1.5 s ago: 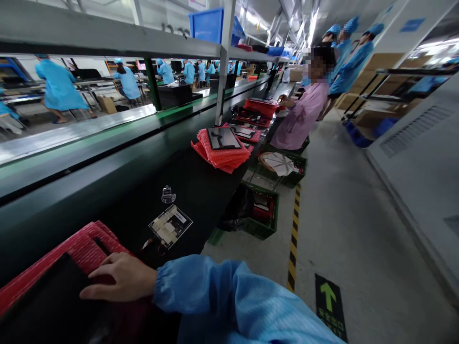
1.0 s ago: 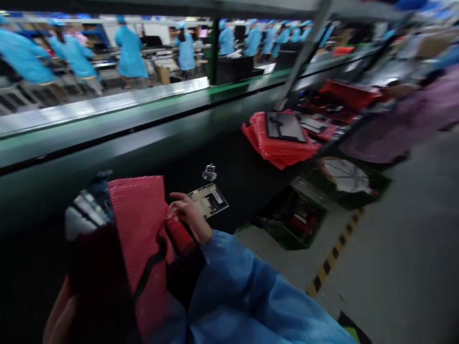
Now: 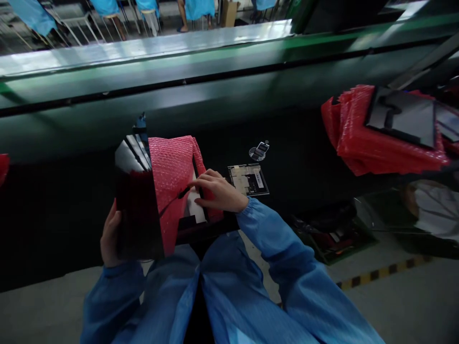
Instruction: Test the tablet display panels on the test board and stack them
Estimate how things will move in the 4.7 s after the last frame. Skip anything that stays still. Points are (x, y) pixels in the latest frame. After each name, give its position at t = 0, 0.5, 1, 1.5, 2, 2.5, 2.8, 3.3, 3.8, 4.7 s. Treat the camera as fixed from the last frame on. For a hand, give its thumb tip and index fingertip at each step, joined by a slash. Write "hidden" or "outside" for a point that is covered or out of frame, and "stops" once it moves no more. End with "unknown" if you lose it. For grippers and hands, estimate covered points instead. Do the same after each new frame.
tablet display panel: (140, 196) (161, 188) (168, 191) (192, 173) (139, 210) (176, 205) (176, 205) (178, 205) (175, 205) (172, 263)
red bubble wrap sleeve: (171, 186) (175, 185) (175, 186) (173, 192) (182, 225) (183, 207) (182, 206) (182, 206) (182, 206) (180, 258)
left hand: (120, 209)/(120, 197) (141, 197)/(138, 187) (137, 191)/(138, 188) (156, 204)/(162, 189) (123, 201)/(149, 194) (156, 216)/(156, 203) (172, 191)/(181, 175) (206, 195)/(206, 197) (135, 198)/(140, 207) unknown
right hand: (196, 198)/(187, 186) (210, 176)/(209, 178) (193, 195)/(192, 191) (216, 175)/(216, 168) (198, 177)/(196, 179) (216, 180)/(216, 168) (214, 191)/(218, 194) (211, 195)/(218, 201) (248, 182)/(238, 186) (217, 254)/(204, 244)

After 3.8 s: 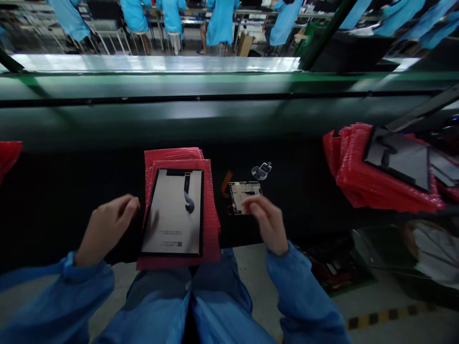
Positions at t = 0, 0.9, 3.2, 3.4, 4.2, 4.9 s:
tablet display panel: (175, 212) (164, 273) outside hidden hidden hidden
red bubble wrap sleeve: (179, 214) (173, 268) outside hidden hidden hidden
right hand: (249, 200)/(239, 202) (212, 269)/(198, 257) outside unknown

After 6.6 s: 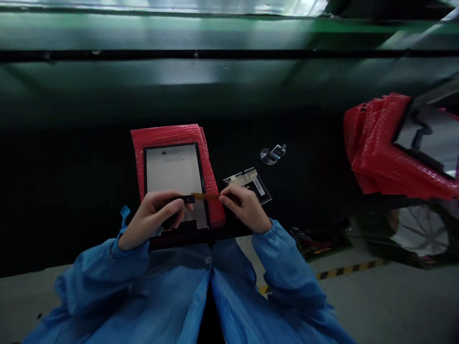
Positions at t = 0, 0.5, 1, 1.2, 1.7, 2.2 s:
test circuit board with orange flex cable: (247, 189) (243, 197) stops
left hand: (183, 199)/(189, 210) (190, 209)/(195, 216) (200, 214)/(204, 218) (202, 212)/(206, 217) stops
right hand: (219, 194)/(221, 200) (213, 210)/(208, 213) (212, 210)/(211, 216) (212, 210)/(211, 215) (211, 207)/(209, 213) (212, 207)/(210, 214)

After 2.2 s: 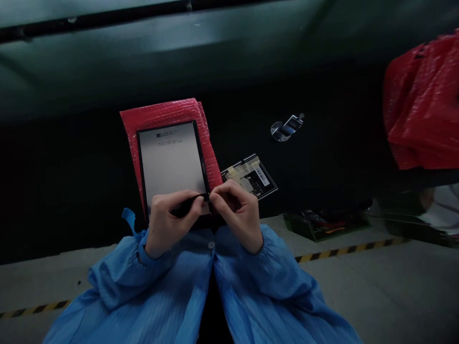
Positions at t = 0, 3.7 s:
right hand: (211, 193)/(209, 201) (252, 162)/(246, 157)

